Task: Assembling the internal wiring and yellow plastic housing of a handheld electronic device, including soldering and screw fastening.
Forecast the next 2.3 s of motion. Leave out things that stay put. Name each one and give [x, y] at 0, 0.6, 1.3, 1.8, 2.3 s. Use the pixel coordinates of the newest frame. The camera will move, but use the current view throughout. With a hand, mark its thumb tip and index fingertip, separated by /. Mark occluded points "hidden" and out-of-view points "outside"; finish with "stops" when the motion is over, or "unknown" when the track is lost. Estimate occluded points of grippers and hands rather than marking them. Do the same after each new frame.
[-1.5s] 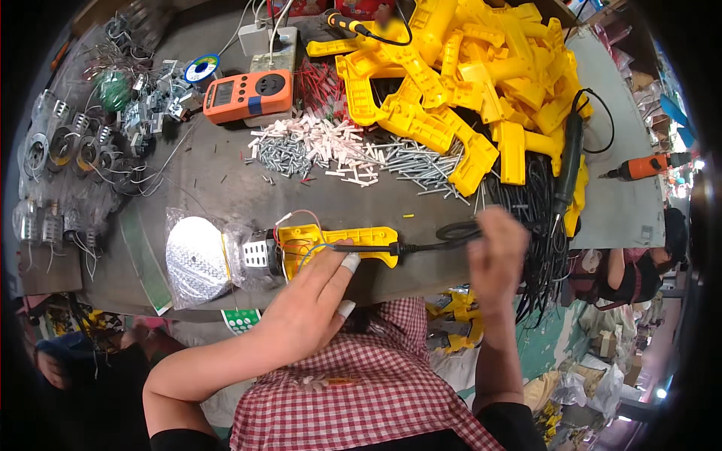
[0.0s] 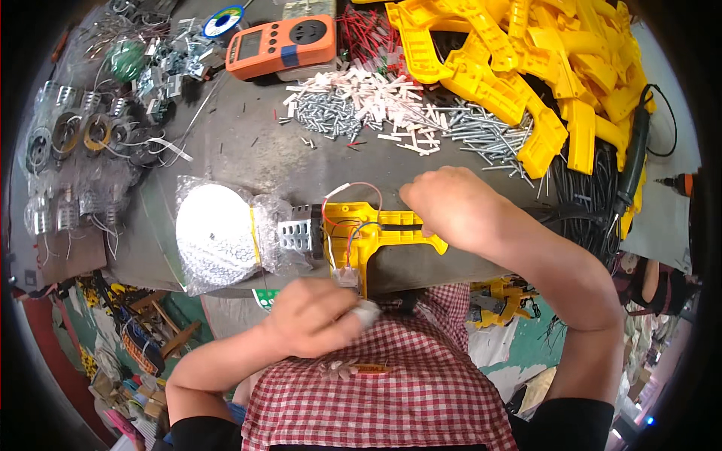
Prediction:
thin red wire with white sleeve: [337, 189] [337, 189] [337, 189] [331, 190] [363, 237]
black power cord: [530, 214] [525, 225] [495, 241] stops
left hand: [353, 309]/[368, 289] [338, 299]/[346, 264] [338, 297]/[349, 261] [337, 295]/[342, 265] [341, 298]/[343, 269]
right hand: [432, 223]/[427, 211] [418, 219]/[414, 218] [353, 196]/[352, 184] [361, 243]/[363, 221] [365, 237]/[377, 224]

